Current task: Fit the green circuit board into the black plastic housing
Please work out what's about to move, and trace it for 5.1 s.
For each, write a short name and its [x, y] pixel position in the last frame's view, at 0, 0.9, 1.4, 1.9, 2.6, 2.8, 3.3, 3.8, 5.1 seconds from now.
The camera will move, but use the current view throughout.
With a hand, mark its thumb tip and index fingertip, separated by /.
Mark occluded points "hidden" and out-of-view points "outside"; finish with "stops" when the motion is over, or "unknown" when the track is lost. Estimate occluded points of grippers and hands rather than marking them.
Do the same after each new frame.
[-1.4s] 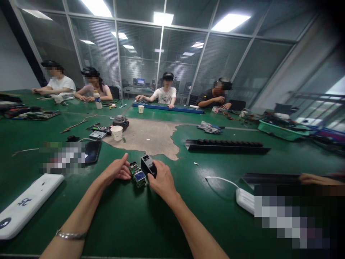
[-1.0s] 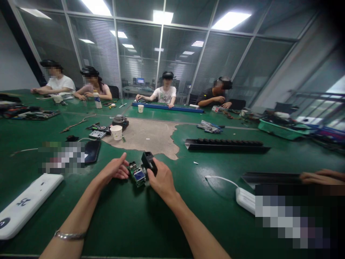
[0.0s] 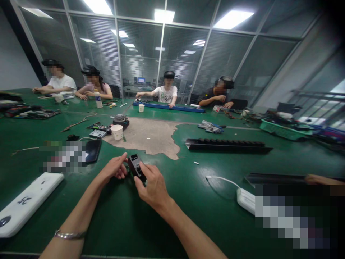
black plastic housing: [136, 168] [136, 172] [147, 161] [150, 165] [139, 164] [137, 167] [135, 172] [136, 171] [149, 164]
right hand: [138, 178]/[140, 162] [136, 182]/[140, 165] [147, 170]/[151, 154] [152, 174]/[155, 159] [142, 173]/[142, 160] [138, 176]/[139, 162] [135, 183]/[139, 166] [137, 181]/[139, 165] [152, 171]/[153, 159]

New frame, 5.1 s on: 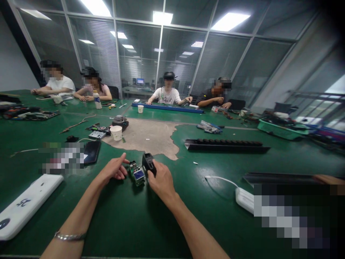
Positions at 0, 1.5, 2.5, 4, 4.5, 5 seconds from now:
black plastic housing: [149, 165] [136, 169] [147, 165] [135, 173] [147, 162] [147, 166]
right hand: [152, 171]/[152, 159] [139, 178]/[140, 164] [151, 174]/[152, 159] [137, 184]/[138, 167] [149, 170]/[151, 156] [151, 175]/[151, 161]

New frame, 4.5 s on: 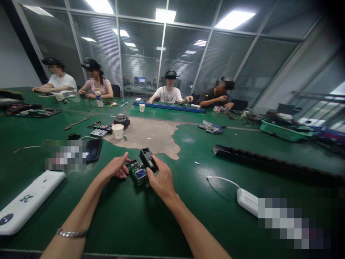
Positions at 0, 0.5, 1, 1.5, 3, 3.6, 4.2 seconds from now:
black plastic housing: [149, 160] [148, 165] [149, 165] [139, 165] [150, 158] [148, 165] [148, 164]
right hand: [150, 169]/[152, 155] [153, 174]/[153, 160] [152, 171]/[153, 161] [142, 173]/[143, 161] [151, 167]/[154, 154] [152, 172]/[153, 159] [150, 169]/[152, 159]

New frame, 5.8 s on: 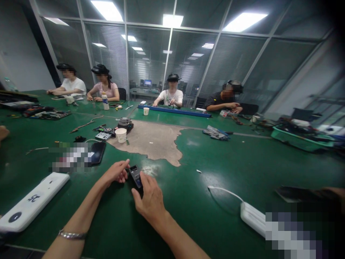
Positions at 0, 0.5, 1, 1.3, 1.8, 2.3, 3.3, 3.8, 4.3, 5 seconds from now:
black plastic housing: [136, 178] [144, 168] [149, 172] [149, 172] [141, 172] [137, 179] [148, 167] [150, 171] [150, 172] [137, 180]
right hand: [136, 190]/[140, 172] [146, 177]/[149, 163] [152, 180]/[155, 165] [153, 180]/[154, 166] [143, 179]/[146, 166] [137, 189]/[140, 173] [149, 176]/[152, 162] [153, 180]/[155, 166] [153, 179]/[154, 167] [138, 188]/[138, 175]

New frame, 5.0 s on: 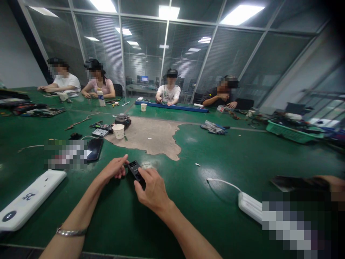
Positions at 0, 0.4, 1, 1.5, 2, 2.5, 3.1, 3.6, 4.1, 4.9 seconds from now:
black plastic housing: [137, 174] [136, 174] [149, 162] [148, 165] [152, 166] [137, 169] [136, 176] [137, 175] [150, 164] [151, 168]
right hand: [138, 182]/[138, 169] [136, 186]/[139, 169] [152, 169]/[153, 157] [151, 173]/[153, 164] [153, 171]/[156, 159] [140, 177]/[142, 165] [136, 187]/[140, 169] [138, 185]/[140, 168] [152, 172]/[155, 159] [153, 174]/[157, 160]

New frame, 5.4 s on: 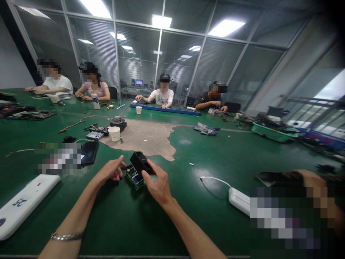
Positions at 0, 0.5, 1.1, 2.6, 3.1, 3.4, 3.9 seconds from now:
black plastic housing: [141, 164] [133, 172] [133, 177] [146, 168] [138, 167] [134, 171] [133, 178]
right hand: [145, 172]/[147, 160] [136, 182]/[137, 168] [134, 189]/[137, 170] [150, 175]/[151, 161] [142, 174]/[144, 161] [137, 180]/[138, 166] [135, 190]/[138, 169]

